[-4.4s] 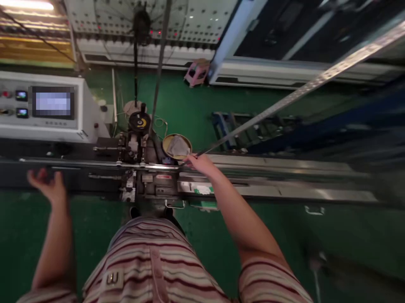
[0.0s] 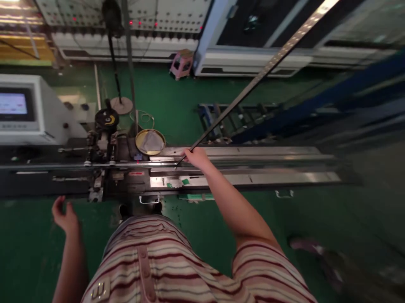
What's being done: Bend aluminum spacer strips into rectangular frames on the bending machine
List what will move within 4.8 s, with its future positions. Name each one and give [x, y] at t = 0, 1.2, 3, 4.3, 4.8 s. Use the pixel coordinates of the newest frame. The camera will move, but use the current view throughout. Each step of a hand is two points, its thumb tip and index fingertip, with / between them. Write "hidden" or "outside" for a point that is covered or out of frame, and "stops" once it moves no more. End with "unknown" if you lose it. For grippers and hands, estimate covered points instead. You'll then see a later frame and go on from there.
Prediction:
aluminum spacer frame: [218, 120] [78, 120] outside outside hidden
left hand: [70, 200]/[61, 196] [41, 229]/[39, 224] unknown
right hand: [184, 150]/[181, 155] [70, 161]/[70, 165] [153, 261]/[152, 247] outside unknown

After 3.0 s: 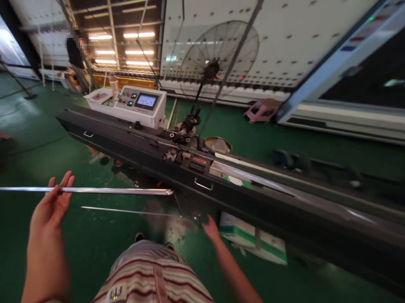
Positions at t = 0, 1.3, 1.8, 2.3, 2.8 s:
aluminum spacer frame: [95, 191] [134, 198] [150, 199] [145, 190] [155, 191]
left hand: [60, 190]/[57, 177] [85, 195]/[83, 184] unknown
right hand: [202, 215]/[202, 209] [219, 195]/[196, 196] [234, 204]/[221, 189] [258, 209]/[246, 189] [260, 212]/[274, 189]

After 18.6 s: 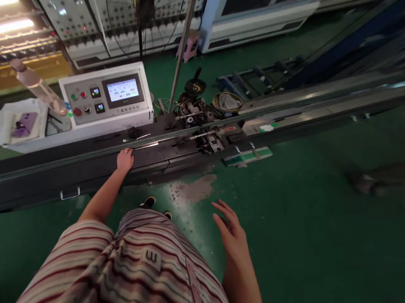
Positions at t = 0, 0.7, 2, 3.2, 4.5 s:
small black-handled tool: hidden hidden [182, 200] [181, 199] [151, 183]
left hand: [133, 156]/[134, 150] [133, 154]/[135, 151] [196, 203]/[194, 199] [198, 200]/[197, 198] [161, 181]/[156, 178]
right hand: [214, 215]/[213, 205] [225, 211]/[222, 201] [193, 216]/[196, 187] [194, 212]/[196, 185] [204, 197]/[203, 181]

